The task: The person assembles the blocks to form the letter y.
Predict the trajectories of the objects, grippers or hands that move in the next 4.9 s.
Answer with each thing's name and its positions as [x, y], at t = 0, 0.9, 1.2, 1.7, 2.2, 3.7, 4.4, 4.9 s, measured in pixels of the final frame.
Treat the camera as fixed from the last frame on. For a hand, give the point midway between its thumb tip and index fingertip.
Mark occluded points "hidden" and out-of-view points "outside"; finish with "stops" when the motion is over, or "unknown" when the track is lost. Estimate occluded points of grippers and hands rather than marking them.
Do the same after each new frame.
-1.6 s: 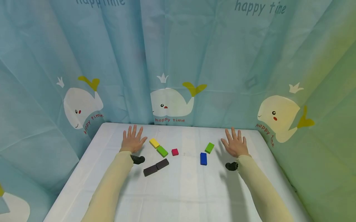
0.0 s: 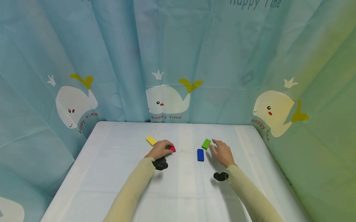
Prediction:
small red cube block: [172, 149] [179, 144] [182, 144] [187, 148] stops
blue rectangular block: [200, 155] [200, 155] [200, 155] [200, 155] [200, 154] [199, 148] [195, 147] [194, 146]
left hand: [180, 149] [188, 144] [191, 144] [195, 147] [196, 150] stops
right hand: [218, 143] [217, 148] [215, 149] [213, 150] [209, 152] [205, 148] [201, 145] [199, 145]

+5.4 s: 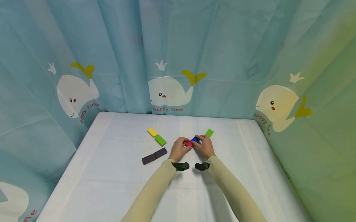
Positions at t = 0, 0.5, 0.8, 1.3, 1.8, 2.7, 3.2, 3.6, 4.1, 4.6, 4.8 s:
right hand: [201, 139] [201, 139] [201, 139] [201, 139] [215, 133] [215, 134] [215, 134] [212, 132] [209, 133] stops

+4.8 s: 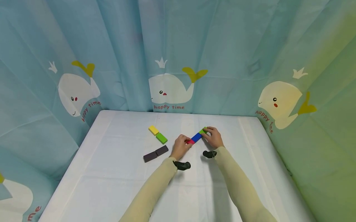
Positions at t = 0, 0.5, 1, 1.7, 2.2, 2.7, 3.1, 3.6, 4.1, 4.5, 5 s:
left hand: [198, 143] [198, 143] [199, 143] [198, 143] [198, 143] [199, 143] [189, 135] [168, 136] [168, 137] [171, 137] [175, 138]
right hand: [210, 132] [210, 131] [210, 131] [210, 131] [210, 131] [210, 131] [204, 137] [201, 139] stops

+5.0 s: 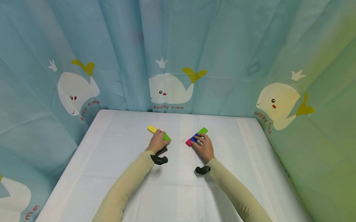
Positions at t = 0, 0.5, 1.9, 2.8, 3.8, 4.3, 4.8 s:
green rectangular block: [166, 136] [175, 132] [184, 136] stops
left hand: [174, 138] [183, 132] [191, 135] [192, 136] [192, 136] [175, 125] [158, 127]

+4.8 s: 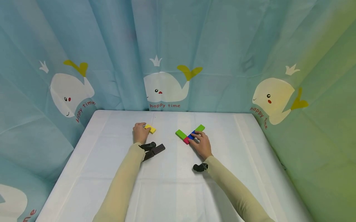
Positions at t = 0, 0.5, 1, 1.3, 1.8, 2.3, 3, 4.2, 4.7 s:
yellow rectangular block: [151, 129] [154, 128] [156, 127] [158, 124] [163, 122] [166, 122] [171, 127] [175, 127] [174, 127]
left hand: [155, 126] [161, 128] [163, 128] [165, 124] [170, 122] [174, 122] [177, 125] [181, 127] [181, 128]

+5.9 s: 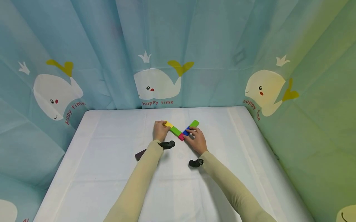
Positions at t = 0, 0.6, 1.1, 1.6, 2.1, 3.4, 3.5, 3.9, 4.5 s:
dark brown rectangular block: hidden hidden hidden [153, 147] [155, 147] [177, 144] stops
left hand: [175, 125] [175, 125] [172, 122] [160, 138] [164, 146] [182, 144] stops

